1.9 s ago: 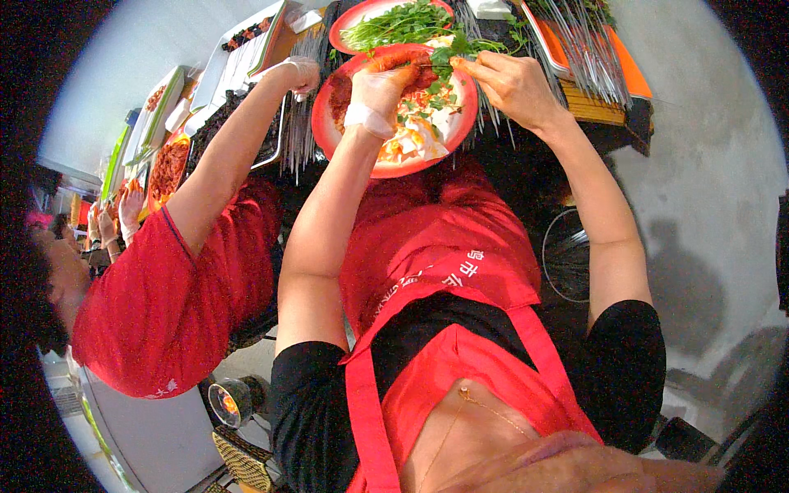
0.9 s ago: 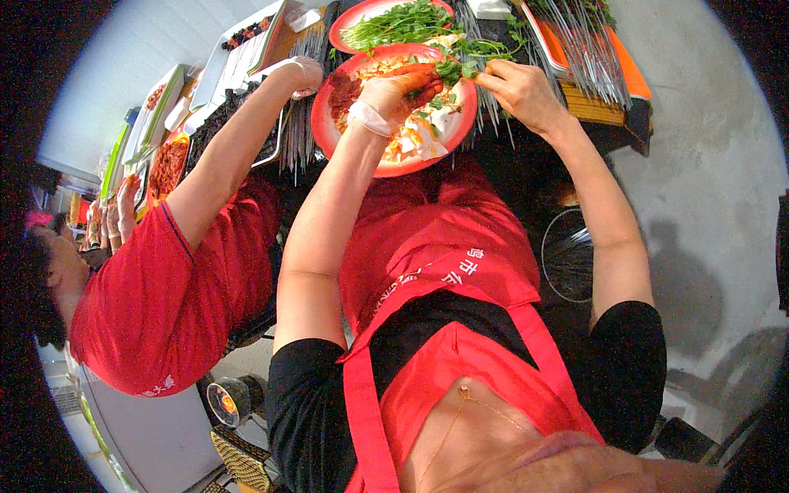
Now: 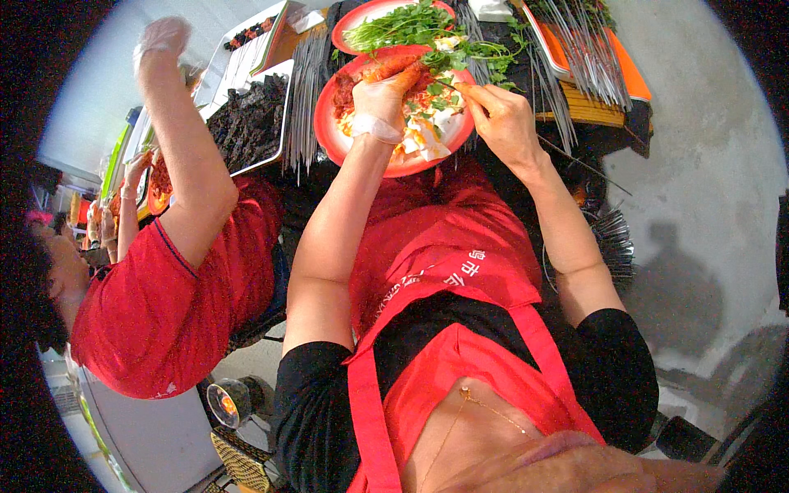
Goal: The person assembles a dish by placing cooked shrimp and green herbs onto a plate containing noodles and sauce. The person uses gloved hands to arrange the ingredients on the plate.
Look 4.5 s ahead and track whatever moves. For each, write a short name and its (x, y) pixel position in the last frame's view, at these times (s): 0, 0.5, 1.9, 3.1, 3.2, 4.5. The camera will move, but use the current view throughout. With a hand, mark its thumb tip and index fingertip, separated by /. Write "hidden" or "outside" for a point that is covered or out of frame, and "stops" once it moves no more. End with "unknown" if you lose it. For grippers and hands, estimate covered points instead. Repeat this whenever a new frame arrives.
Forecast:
metal skewer: (540, 138) (514, 139) (576, 35) hidden hidden hidden
meat and cilantro roll: (428, 67) (420, 64) outside hidden hidden hidden
left hand: (416, 67)/(417, 57) (412, 69)/(409, 56) (365, 42)/(362, 40) (361, 64)/(368, 64) (361, 64)/(369, 63) (369, 75)/(375, 74)
right hand: (470, 99)/(463, 90) (450, 93)/(445, 83) (556, 10)/(551, 9) (573, 6)/(571, 7) (572, 8)/(570, 7) (452, 19)/(460, 19)

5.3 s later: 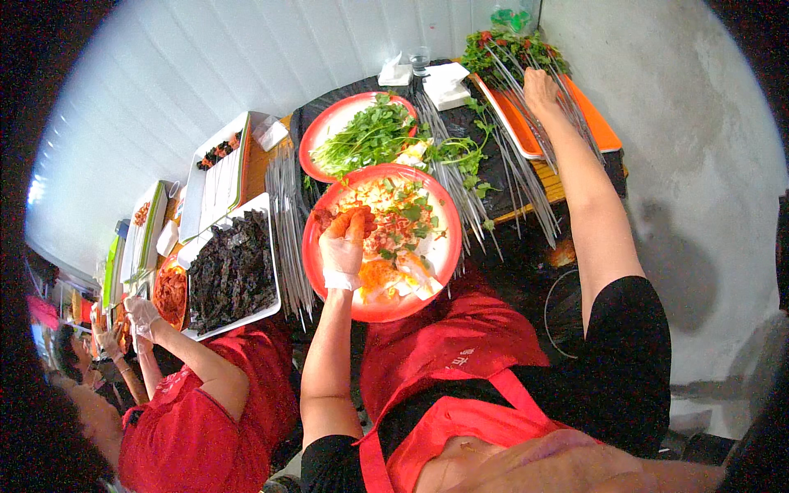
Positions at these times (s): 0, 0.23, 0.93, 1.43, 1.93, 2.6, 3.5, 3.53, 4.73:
bunch of cilantro sprigs: (457, 154) (457, 154) (457, 154) (457, 154) (457, 154) (454, 153) (454, 145) (455, 144) (417, 194)
left hand: (360, 215)/(364, 210) (362, 216)/(365, 211) (365, 220)/(367, 213) (368, 221)/(370, 217) (366, 221)/(370, 217) (358, 220)/(361, 216) (367, 209)/(369, 207) (368, 208)/(370, 206) (389, 180)/(405, 183)
right hand: (531, 79)/(532, 80) (535, 64)/(536, 68) (523, 78)/(518, 82) (532, 65)/(532, 66) (531, 80)/(535, 82) (468, 150)/(466, 146) (464, 135)/(467, 130) (467, 134)/(470, 129) (416, 188)/(402, 183)

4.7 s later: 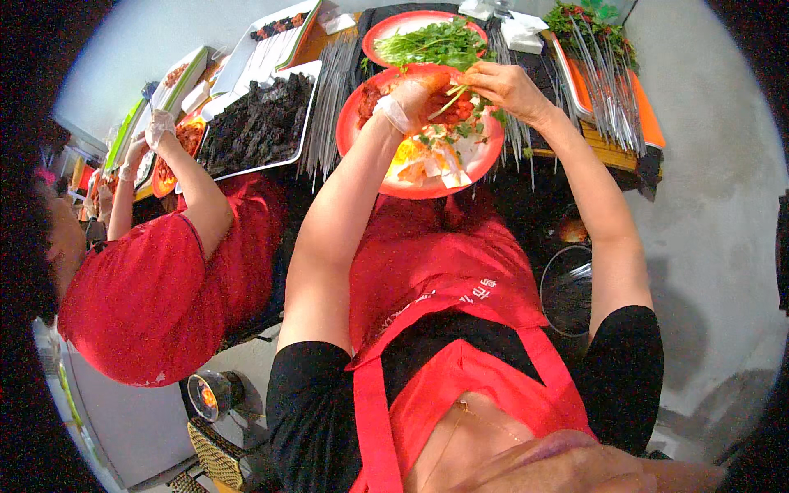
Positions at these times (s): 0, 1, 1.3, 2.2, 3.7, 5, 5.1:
bunch of cilantro sprigs: (471, 99) (476, 86) (479, 96) (439, 46) (424, 79) (435, 59) (434, 60)
slice of marinated red meat: (439, 99) (441, 103) (442, 102) (418, 56) (420, 96) (409, 86) (414, 88)
left hand: (451, 74)/(464, 84) (450, 80)/(461, 86) (453, 82)/(460, 89) (421, 51)/(428, 53) (414, 71)/(431, 72) (397, 67)/(408, 69) (410, 70)/(420, 72)
right hand: (474, 88)/(464, 78) (480, 73)/(472, 56) (478, 78)/(466, 56) (503, 22)/(500, 20) (438, 83)/(428, 73) (478, 85)/(480, 86) (466, 75)/(467, 81)

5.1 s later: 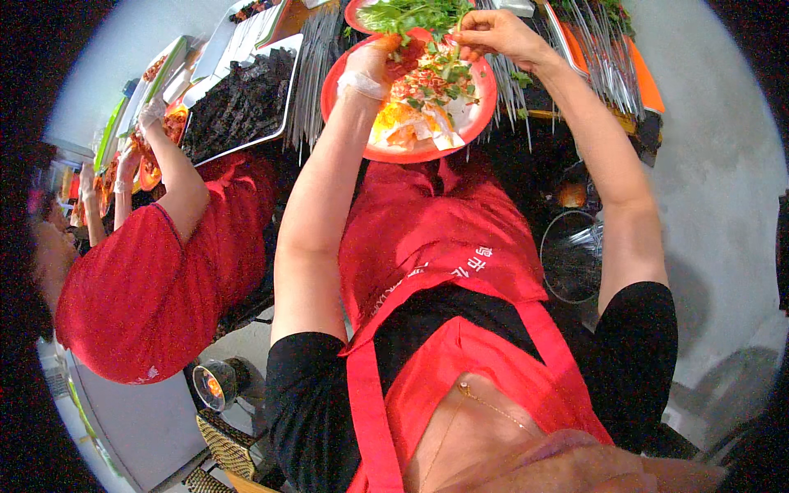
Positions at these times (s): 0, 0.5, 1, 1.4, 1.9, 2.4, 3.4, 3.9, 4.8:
bunch of cilantro sprigs: (422, 21) (422, 34) (433, 31) (436, 28) (433, 29) (413, 16) (407, 8) (405, 13) (456, 45)
slice of marinated red meat: (402, 53) (412, 59) (413, 42) (409, 41) hidden hidden hidden hidden (382, 64)
left hand: (397, 35)/(408, 37) (411, 44)/(420, 44) (419, 45)/(412, 42) (416, 37)/(414, 34) (422, 16)/(431, 19) (394, 8)/(406, 7) (386, 30)/(382, 29) (379, 27)/(379, 23) (377, 68)/(379, 61)
right hand: (456, 37)/(458, 43) (433, 28)/(431, 32) (446, 34)/(439, 23) (454, 43)/(450, 35) (431, 4)/(436, 13) (437, 20)/(426, 2) (396, 31)/(394, 25) (388, 14)/(393, 10) (442, 37)/(448, 35)

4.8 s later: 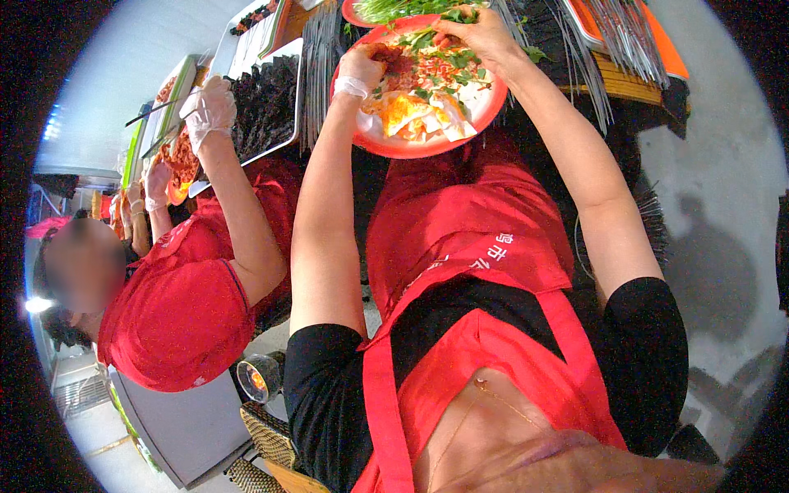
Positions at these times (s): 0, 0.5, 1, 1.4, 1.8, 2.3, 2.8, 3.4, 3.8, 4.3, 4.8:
bunch of cilantro sprigs: (454, 27) (460, 32) (461, 36) (458, 39) (455, 44) (445, 54) (416, 61) (433, 28) (435, 34) (444, 35) (445, 28)
slice of marinated red meat: (388, 55) (384, 59) (371, 48) (375, 46) (379, 50) (381, 48) (390, 57) (411, 44) (408, 50) (419, 47) (419, 42)
metal skewer: hidden hidden hidden hidden hidden hidden hidden hidden hidden (540, 69) (496, 4)
left hand: (383, 61)/(385, 52) (384, 60)/(386, 51) (375, 38)/(376, 33) (377, 43)/(379, 33) (382, 39)/(384, 37) (380, 29)/(385, 29) (394, 32)/(400, 31) (408, 38)/(412, 28) (400, 36)/(409, 26) (413, 34)/(422, 28) (413, 34)/(420, 23)
right hand: (437, 21)/(444, 18) (451, 25)/(448, 22) (456, 27)/(452, 26) (456, 29)/(451, 29) (455, 39)/(452, 36) (450, 49)/(446, 45) (419, 54)/(417, 50) (420, 32)/(423, 23) (547, 55)/(536, 43) (549, 69)/(535, 60) outside

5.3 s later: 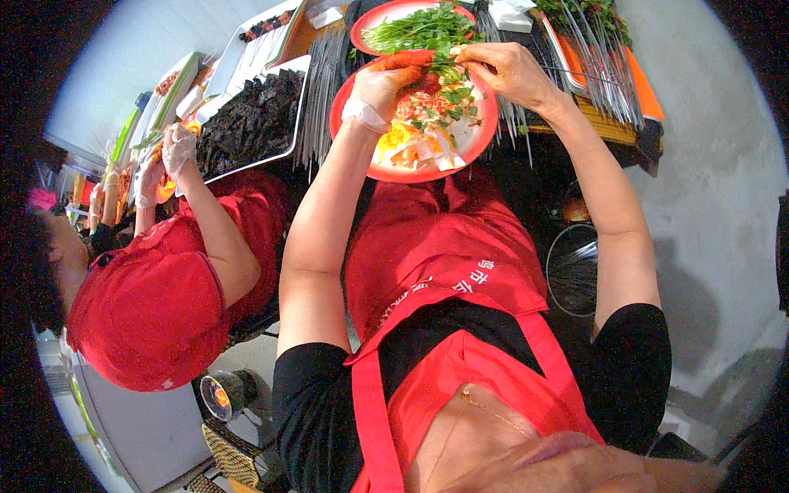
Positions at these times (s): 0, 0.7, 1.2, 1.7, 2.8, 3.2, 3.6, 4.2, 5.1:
bunch of cilantro sprigs: (446, 67) (437, 69) (445, 72) (445, 77) (428, 67) (415, 51) (391, 38) outside hidden
slice of marinated red meat: (423, 78) (412, 80) (415, 85) (418, 88) (412, 77) (400, 58) (384, 42) outside hidden
metal skewer: (542, 67) (539, 73) (536, 60) (547, 54) (526, 142) (506, 137) (497, 96) (609, 54) hidden
left hand: (418, 68)/(427, 58) (413, 72)/(422, 64) (408, 65)/(421, 59) (414, 68)/(425, 63) (408, 68)/(406, 57) (403, 61)/(400, 48) (387, 40)/(377, 25) (387, 53)/(390, 51) (399, 62)/(405, 62)
right hand: (470, 65)/(460, 56) (467, 75)/(460, 66) (468, 80)/(457, 68) (472, 77)/(462, 66) (454, 95)/(452, 88) (431, 74)/(430, 72) (465, 80)/(464, 71) (609, 27)/(607, 25) (597, 23)/(603, 26)

